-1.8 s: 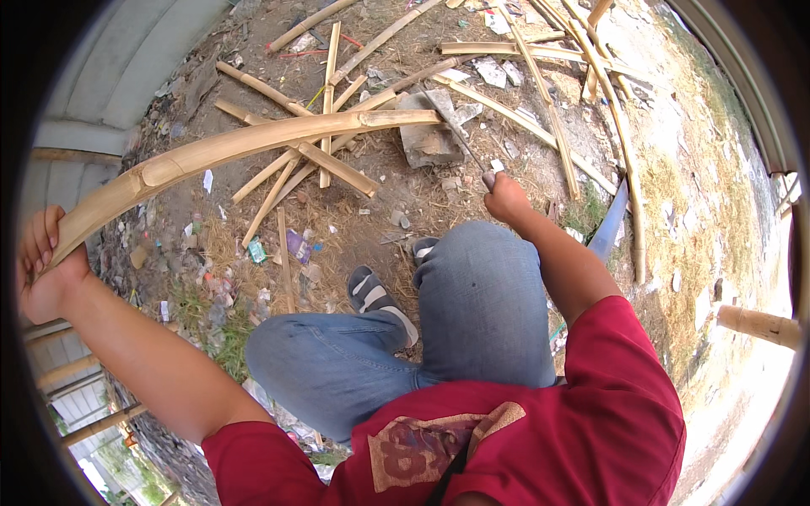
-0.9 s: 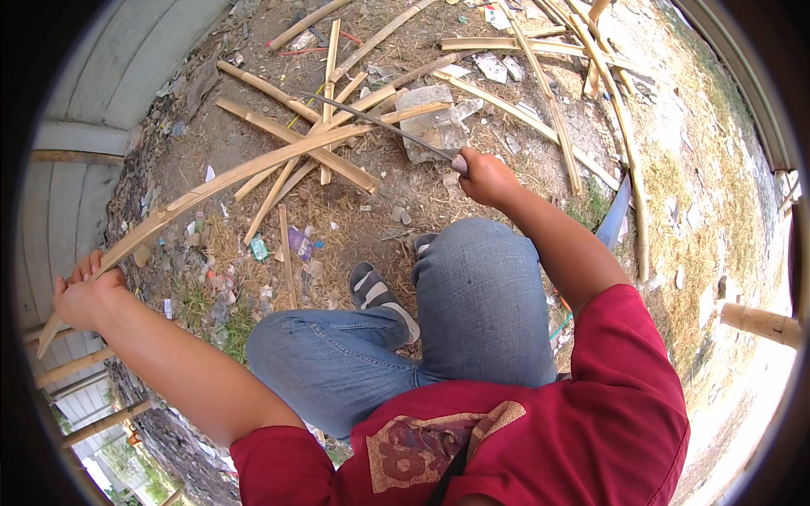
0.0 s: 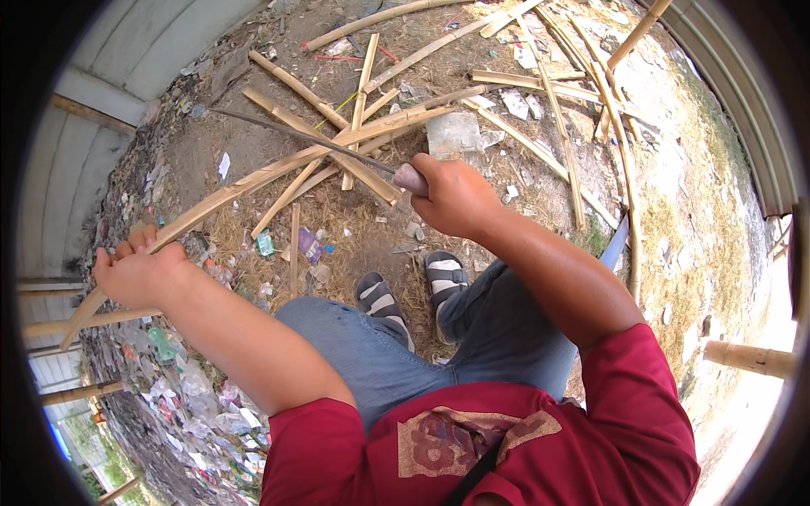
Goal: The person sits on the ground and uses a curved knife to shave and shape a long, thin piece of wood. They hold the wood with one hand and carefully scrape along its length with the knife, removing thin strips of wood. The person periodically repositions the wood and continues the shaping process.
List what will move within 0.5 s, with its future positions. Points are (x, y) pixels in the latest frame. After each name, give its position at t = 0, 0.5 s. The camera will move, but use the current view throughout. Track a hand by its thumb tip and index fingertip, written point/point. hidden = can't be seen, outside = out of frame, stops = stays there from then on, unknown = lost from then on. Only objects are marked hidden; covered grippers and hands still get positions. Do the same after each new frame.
long split bamboo strip: (278, 168) (259, 184)
machete knife: (339, 148) (361, 153)

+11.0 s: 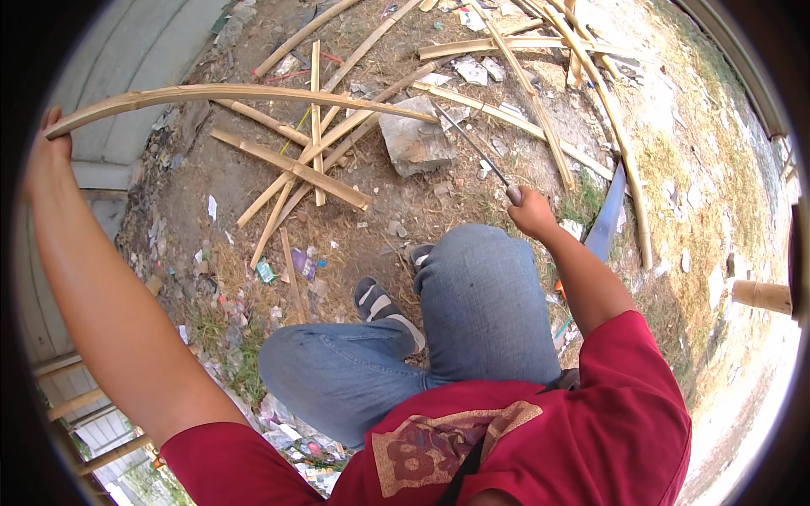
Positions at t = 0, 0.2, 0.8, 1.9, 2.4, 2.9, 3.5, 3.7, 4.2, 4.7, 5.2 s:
long split bamboo strip: hidden (218, 115) (155, 180) (139, 225) (143, 243) (144, 249) (160, 255) (166, 253) (169, 250) (167, 254) (164, 261)
machete knife: (481, 153) (482, 135) (418, 23) (299, 60) (295, 70) (277, 96) (306, 82) (332, 65) (346, 66) (332, 77) (321, 84)
right hand: (514, 206)/(519, 199) (521, 198)/(524, 189) (441, 121)/(452, 112) (363, 136)/(366, 118) (359, 145)/(373, 132) (349, 157)/(361, 137) (350, 139)/(363, 121) (356, 127)/(371, 110) (359, 122)/(376, 106) (355, 129)/(371, 110) (350, 139)/(365, 121)

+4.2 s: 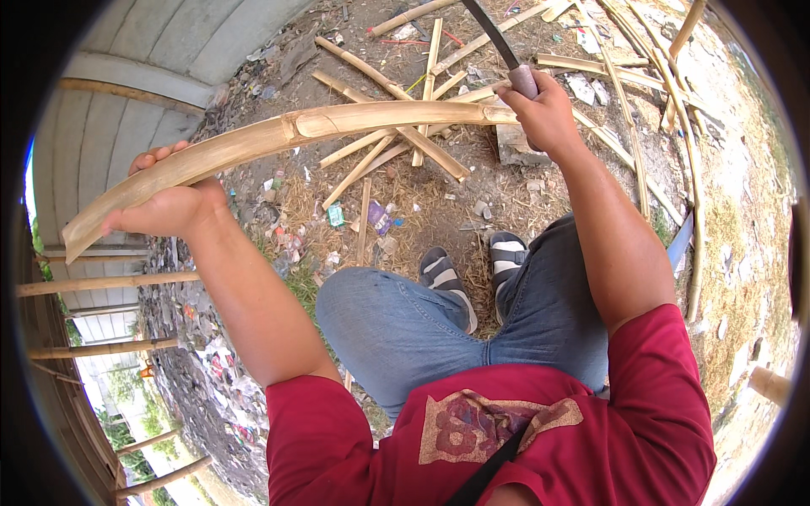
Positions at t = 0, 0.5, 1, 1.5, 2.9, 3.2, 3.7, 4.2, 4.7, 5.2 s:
long split bamboo strip: (291, 128) (288, 131) (285, 134) (288, 138) (294, 89) (304, 56) (322, 50) (335, 36) (326, 30) (328, 32)
machete knife: (497, 40) (483, 45) (476, 46) (344, 113) (400, 69) (514, 95) (512, 95) (459, 73) (385, 46) (412, 49)
left hand: (107, 250)/(149, 165) (104, 246)/(149, 166) (105, 266)/(147, 174) (104, 262)/(130, 191) (71, 228)/(117, 124) (67, 174)/(119, 78) (61, 162)/(122, 70) unknown
right hand: (500, 90)/(512, 85) (495, 95)/(508, 87) (491, 101)/(503, 92) (441, 190)/(462, 173) (495, 144)/(491, 123) (548, 158)/(549, 151) (541, 167)/(542, 153) (522, 159)/(516, 146) (483, 131)/(481, 112) (500, 131)/(494, 112)

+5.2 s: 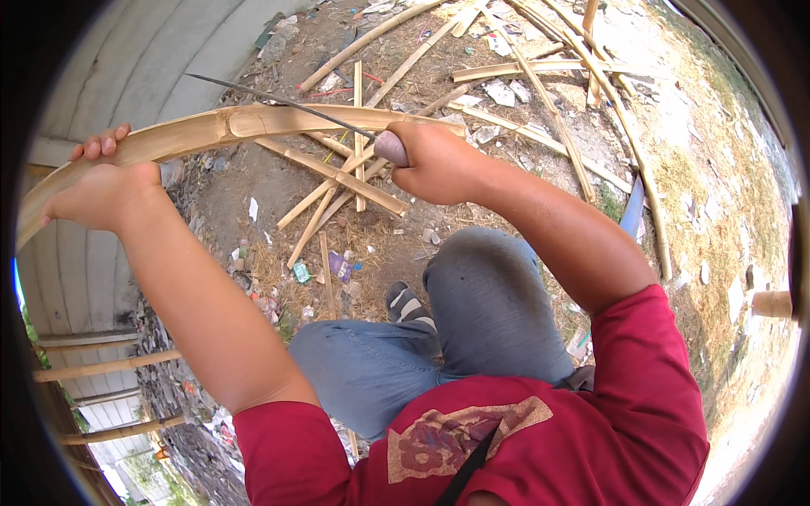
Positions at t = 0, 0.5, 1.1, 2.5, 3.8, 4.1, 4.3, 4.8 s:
long split bamboo strip: (240, 121) (253, 109) (257, 114) (219, 159) (215, 150) (204, 137) (194, 122) (298, 87)
machete knife: (316, 114) (405, 108) (438, 123) (274, 141) (333, 96) (338, 49) (273, 29) outside
left hand: (48, 235)/(83, 158) (49, 178)/(79, 140) (44, 213)/(75, 154) (75, 268)/(101, 196) (58, 279)/(87, 192) (43, 263)/(81, 164) unknown
right hand: (409, 166)/(402, 149) (455, 152)/(463, 153) (476, 174)/(479, 169) (354, 192)/(360, 177) (400, 159)/(403, 150) (376, 125)/(386, 111) (303, 100)/(308, 80) outside

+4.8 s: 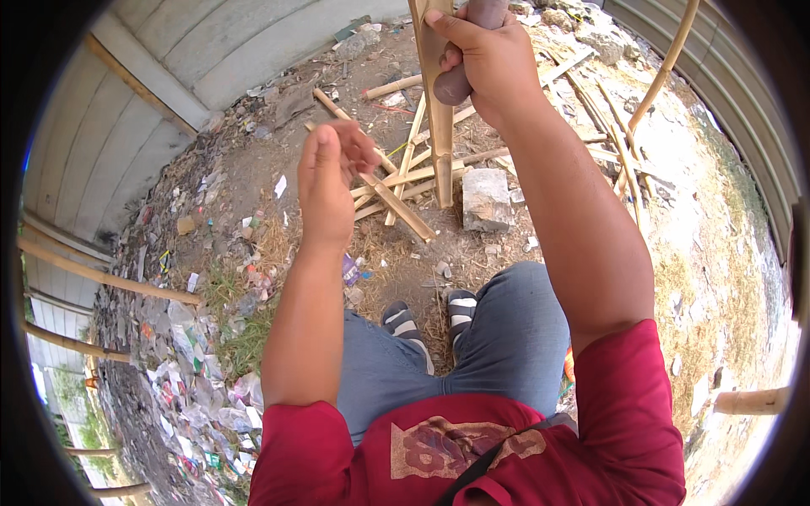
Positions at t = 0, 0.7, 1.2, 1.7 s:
long split bamboo strip: (438, 95) (378, 114) (340, 119) (373, 109)
machete knife: (475, 32) (540, 97) (548, 161) (583, 184)
left hand: (319, 134)/(360, 133) (174, 237)/(195, 187) (63, 237)/(103, 168) (99, 69)/(121, 57)
right hand: (442, 10)/(459, 20) (534, 74)/(537, 83) (534, 166)/(534, 171) (580, 241)/(588, 254)

